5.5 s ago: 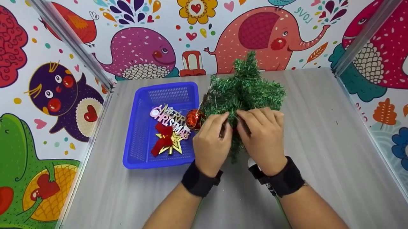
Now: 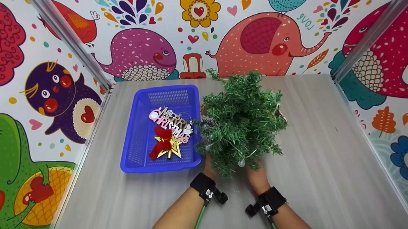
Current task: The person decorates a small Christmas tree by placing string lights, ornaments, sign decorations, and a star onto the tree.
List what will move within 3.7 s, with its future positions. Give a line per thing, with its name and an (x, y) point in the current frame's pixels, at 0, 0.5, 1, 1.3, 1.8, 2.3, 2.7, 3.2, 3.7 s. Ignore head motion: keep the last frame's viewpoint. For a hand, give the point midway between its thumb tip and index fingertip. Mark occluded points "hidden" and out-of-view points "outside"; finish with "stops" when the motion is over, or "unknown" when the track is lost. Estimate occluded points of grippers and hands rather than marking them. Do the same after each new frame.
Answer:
Merry Christmas sign: (171, 123) (171, 123) (171, 123) (171, 123) (171, 123) (170, 124) (169, 123) (168, 114) (152, 123)

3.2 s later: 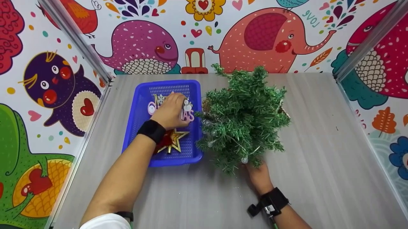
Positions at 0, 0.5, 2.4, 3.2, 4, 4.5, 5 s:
Merry Christmas sign: (171, 109) (157, 117) (251, 200) (250, 198) (251, 158) (242, 159) (239, 160)
right hand: (243, 160) (242, 176) (250, 215) (271, 197) (281, 121) (272, 119) (270, 124)

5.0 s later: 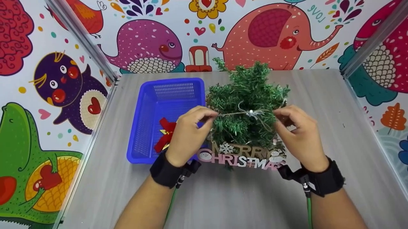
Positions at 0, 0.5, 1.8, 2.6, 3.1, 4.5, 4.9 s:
red ribbon bow: (166, 134) (166, 134) (166, 134) (170, 132) (171, 134) (248, 182) (255, 154)
left hand: (216, 120) (227, 129) (172, 120) (173, 133) (174, 134) (245, 185) (247, 153)
right hand: (273, 120) (269, 131) (232, 199) (233, 192) (237, 187) (250, 185) (261, 159)

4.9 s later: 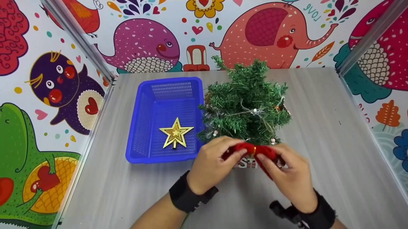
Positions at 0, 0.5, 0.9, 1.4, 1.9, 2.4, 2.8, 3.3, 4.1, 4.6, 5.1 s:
red ribbon bow: (253, 151) (249, 130) stops
gold star tree topper: (176, 133) (176, 133) (176, 133) (176, 133) (176, 133) (176, 133) (176, 133) (178, 132) (176, 128) (167, 106) (213, 143)
left hand: (245, 151) (235, 130) (233, 129) (230, 131) (212, 132) (180, 113) (180, 121) (186, 134) (181, 133) (176, 113) (220, 152)
right hand: (259, 156) (260, 133) (258, 135) (257, 135) (267, 148) (249, 187) (238, 197) (230, 196) (231, 197) (228, 195) (237, 177)

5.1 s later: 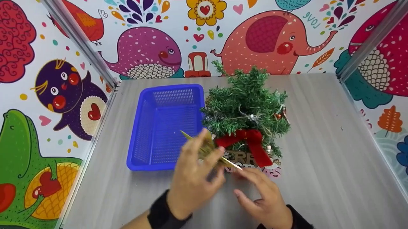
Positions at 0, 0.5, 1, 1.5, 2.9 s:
gold star tree topper: (210, 151) (255, 163) (266, 127) (283, 44) (263, 44)
left hand: (220, 158) (249, 160) (245, 138) (248, 73) (240, 65)
right hand: (237, 184) (256, 169) (270, 139) (277, 72) (263, 67)

